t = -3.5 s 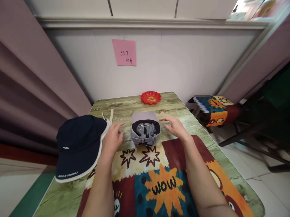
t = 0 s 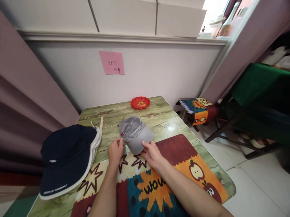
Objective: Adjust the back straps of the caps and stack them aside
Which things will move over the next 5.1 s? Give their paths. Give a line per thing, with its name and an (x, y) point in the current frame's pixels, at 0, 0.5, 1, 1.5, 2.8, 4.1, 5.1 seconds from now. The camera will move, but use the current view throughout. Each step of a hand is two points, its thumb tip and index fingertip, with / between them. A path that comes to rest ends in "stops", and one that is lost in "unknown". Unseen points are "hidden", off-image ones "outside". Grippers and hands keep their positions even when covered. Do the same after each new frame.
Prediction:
gray baseball cap: (135, 134) (169, 106) (168, 121) stops
navy baseball cap: (67, 158) (67, 158) (67, 158) (67, 158) (69, 158) (56, 147) (120, 148)
left hand: (122, 139)/(123, 143) (121, 140)/(122, 143) (121, 140)/(122, 143) (122, 140)/(122, 143) (56, 140)/(55, 140) (23, 119)/(26, 120) (95, 141)/(103, 136)
right hand: (142, 141)/(145, 136) (176, 112)/(176, 109) (178, 131)/(180, 130) (178, 130)/(180, 129) (140, 148)/(141, 149) (89, 128)/(89, 125) (144, 121)/(137, 122)

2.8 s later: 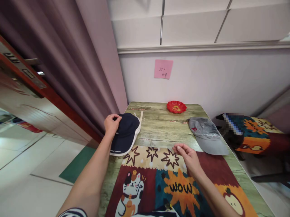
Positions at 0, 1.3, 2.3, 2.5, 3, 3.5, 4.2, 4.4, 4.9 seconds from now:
navy baseball cap: (125, 132) (132, 123) (165, 139) (168, 145) (169, 150) (171, 150) (167, 147) stops
left hand: (121, 118)/(120, 118) (127, 103)/(126, 104) (149, 127)/(153, 126) (152, 125)/(156, 129) (166, 140)/(164, 137) (173, 138)/(171, 134) (164, 129)/(158, 130) (160, 127)/(155, 128) (164, 131)/(160, 131)
right hand: (177, 146)/(175, 147) (145, 117)/(145, 115) (189, 125)/(180, 123) (188, 128)/(181, 123) (185, 131)/(182, 133) (172, 133)/(171, 135) (178, 127)/(172, 125) (179, 127)/(171, 127) (171, 130)/(171, 134)

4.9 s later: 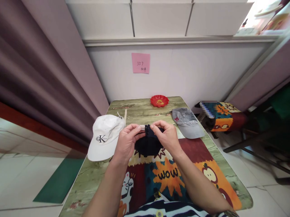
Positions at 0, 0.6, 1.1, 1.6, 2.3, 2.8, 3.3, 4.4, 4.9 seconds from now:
left hand: (143, 127)/(140, 128) (145, 128)/(142, 129) (145, 128)/(142, 130) (148, 129)/(145, 130) (151, 132)/(150, 132) (149, 131)/(146, 132) (146, 129)/(141, 132) (141, 130)/(142, 132) (144, 133)/(145, 134)
right hand: (151, 125)/(152, 129) (149, 128)/(150, 132) (154, 128)/(154, 128) (151, 129)/(151, 127) (154, 130)/(154, 133) (147, 136)/(145, 129) (148, 135)/(144, 131) (154, 127)/(151, 133) (150, 132)/(150, 134)

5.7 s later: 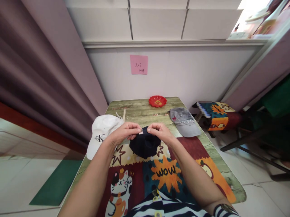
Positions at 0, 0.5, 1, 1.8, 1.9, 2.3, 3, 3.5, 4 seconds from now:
navy baseball cap: (145, 144) (144, 141) (144, 142) (145, 143) (147, 141) (147, 143) (150, 138) (151, 135) (187, 110)
left hand: (142, 131)/(142, 133) (138, 128)/(137, 132) (142, 131)/(139, 134) (135, 124)/(134, 127) (130, 120)/(135, 122) (134, 130)/(138, 129) (143, 131)/(141, 127) (138, 131)/(143, 131) (152, 146)/(153, 146)
right hand: (147, 130)/(149, 134) (151, 127)/(154, 132) (149, 129)/(150, 135) (163, 135)/(157, 134) (165, 124)/(157, 123) (162, 118)/(156, 121) (160, 124)/(159, 123) (162, 141)/(161, 136) (198, 122)/(199, 121)

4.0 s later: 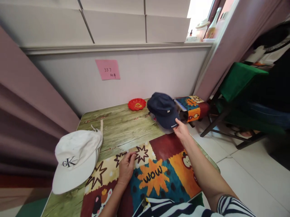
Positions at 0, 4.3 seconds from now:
navy baseball cap: (164, 110) (166, 121)
white CK baseball cap: (77, 158) (129, 146)
right hand: (175, 119)/(176, 118) (147, 126)/(141, 125)

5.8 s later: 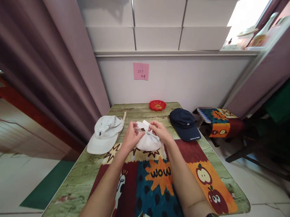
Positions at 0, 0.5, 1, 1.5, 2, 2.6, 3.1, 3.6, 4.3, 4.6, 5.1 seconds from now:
white CK baseball cap: (149, 140) (151, 138) (151, 139) (150, 133) (151, 133) (151, 134) (151, 134) (151, 134) stops
left hand: (144, 133)/(138, 127) (147, 130)/(143, 129) (150, 130)/(143, 130) (145, 125)/(141, 126) (144, 126)/(142, 126) (146, 126)/(144, 126) (147, 127)/(144, 128) (148, 128)/(146, 128) (150, 128)/(147, 129) (152, 129)/(149, 131) (150, 127)/(149, 124)
right hand: (149, 125)/(150, 126) (150, 125)/(152, 127) (150, 125)/(151, 127) (154, 124)/(152, 125) (152, 126)/(150, 128) (151, 128)/(149, 130) (151, 128)/(149, 129) (152, 129)/(151, 130) (153, 130)/(153, 131) (151, 130)/(152, 130) (153, 127)/(153, 129)

